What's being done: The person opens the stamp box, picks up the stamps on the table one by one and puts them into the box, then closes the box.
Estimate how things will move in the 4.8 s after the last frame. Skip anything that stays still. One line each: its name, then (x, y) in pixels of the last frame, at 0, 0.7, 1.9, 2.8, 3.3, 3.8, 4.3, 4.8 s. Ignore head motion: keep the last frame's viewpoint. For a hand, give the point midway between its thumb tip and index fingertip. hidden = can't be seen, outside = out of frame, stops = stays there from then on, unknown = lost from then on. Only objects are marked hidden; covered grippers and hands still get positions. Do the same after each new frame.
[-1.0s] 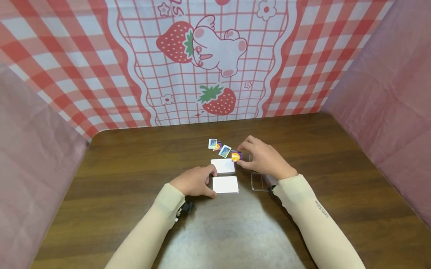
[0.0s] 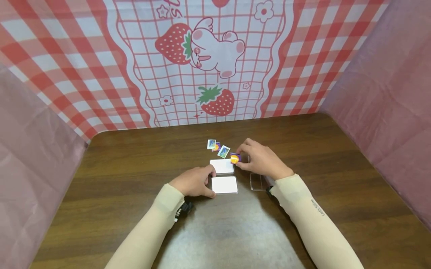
orange and purple stamp: (235, 158) (222, 177) (216, 184) stops
right hand: (241, 161) (229, 177) (223, 184) stops

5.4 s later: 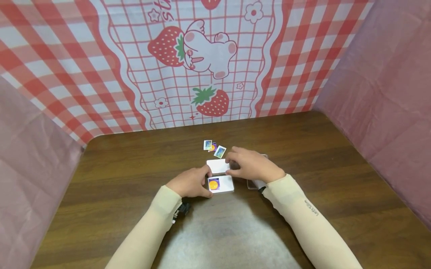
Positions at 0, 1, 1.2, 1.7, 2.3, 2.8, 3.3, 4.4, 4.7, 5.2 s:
orange and purple stamp: (213, 148) (213, 148) (213, 148) (213, 146) (215, 144) (216, 146) (218, 150) (227, 146) (231, 150) (227, 162)
blue-green stamp with white border: (207, 145) (207, 145) (207, 145) (207, 145) (209, 143) (210, 144) (213, 150) (220, 152) stops
right hand: (231, 169) (229, 140) (224, 143) (216, 149) (219, 147) (223, 148) (225, 151) (233, 148) (235, 152) (232, 163)

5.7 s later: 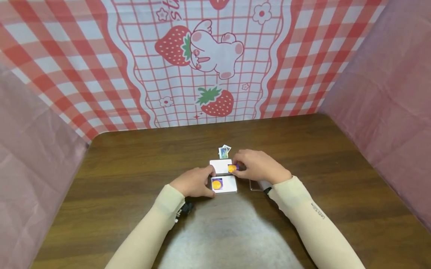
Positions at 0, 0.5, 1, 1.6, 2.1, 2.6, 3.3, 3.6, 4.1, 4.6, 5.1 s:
orange and purple stamp: (233, 169) (231, 179) (231, 181) (231, 183) (231, 182) (230, 182) (229, 189) stops
left hand: (219, 187) (219, 187) (219, 187) (219, 187) (219, 187) (219, 186) (219, 187) (218, 191) (218, 188) (216, 166) (217, 167)
right hand: (238, 171) (238, 179) (238, 182) (236, 183) (236, 183) (235, 183) (240, 171) (249, 161) stops

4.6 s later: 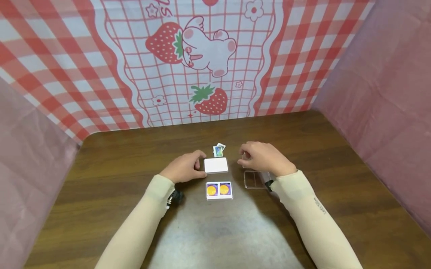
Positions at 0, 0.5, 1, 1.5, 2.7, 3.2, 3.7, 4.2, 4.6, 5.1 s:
blue-green stamp with white border: (218, 151) (218, 151) (218, 151) (218, 151) (217, 151) (218, 147) (222, 150) (228, 152) stops
right hand: (244, 160) (244, 162) (241, 160) (230, 147) (221, 151) (222, 148) (226, 151) (231, 153) stops

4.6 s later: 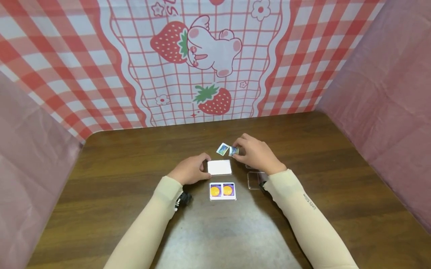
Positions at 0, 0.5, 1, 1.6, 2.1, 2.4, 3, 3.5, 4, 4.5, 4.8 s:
blue-green stamp with white border: (234, 151) (233, 153) (234, 153) (233, 154) (228, 160) (226, 164) stops
right hand: (237, 152) (236, 154) (236, 155) (236, 155) (231, 162) (230, 164) (229, 166) (231, 168) (230, 167) (236, 159) (239, 154)

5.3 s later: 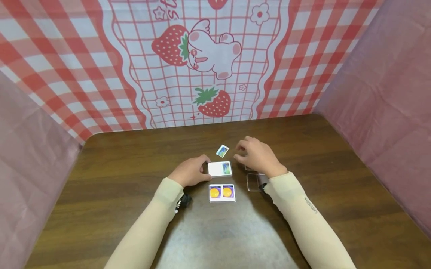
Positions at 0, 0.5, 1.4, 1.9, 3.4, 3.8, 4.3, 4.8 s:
blue-green stamp with white border: (222, 151) (222, 151) (222, 151) (222, 151) (226, 147) (228, 148) (232, 148) (234, 147)
right hand: (240, 153) (239, 146) (229, 151) (229, 153) (231, 148) (233, 149) (237, 150) (239, 149)

